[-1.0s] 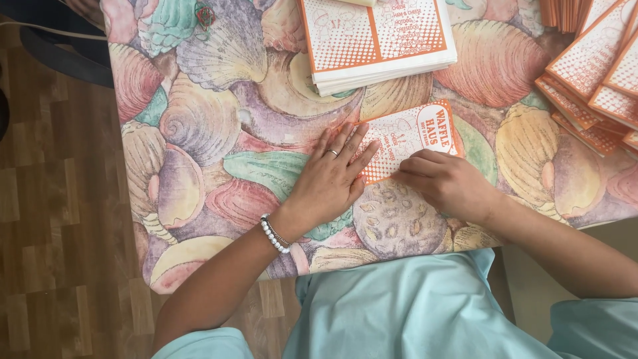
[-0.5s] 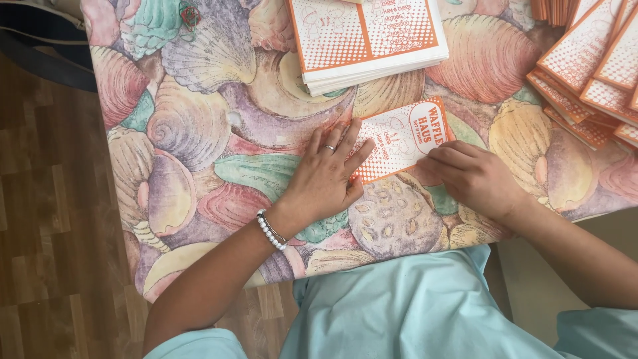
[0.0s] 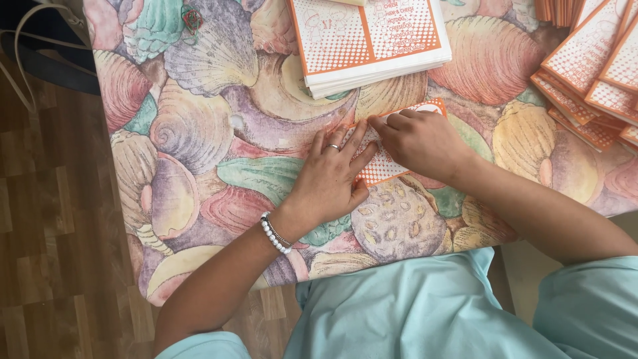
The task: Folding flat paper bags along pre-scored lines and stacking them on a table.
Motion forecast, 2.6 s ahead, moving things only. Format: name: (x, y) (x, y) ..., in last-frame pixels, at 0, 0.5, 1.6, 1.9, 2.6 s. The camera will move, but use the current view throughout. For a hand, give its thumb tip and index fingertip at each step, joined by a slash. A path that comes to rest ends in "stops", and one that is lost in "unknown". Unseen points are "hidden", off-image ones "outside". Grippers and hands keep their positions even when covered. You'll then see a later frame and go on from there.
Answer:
left hand: (361, 182)/(375, 146) (365, 183)/(376, 142) (361, 183)/(372, 140) (362, 184)/(376, 142) (369, 181)/(363, 132)
right hand: (387, 133)/(377, 124) (454, 110)/(442, 103) (435, 120)/(419, 105) (437, 161)/(422, 152) (380, 142)/(361, 116)

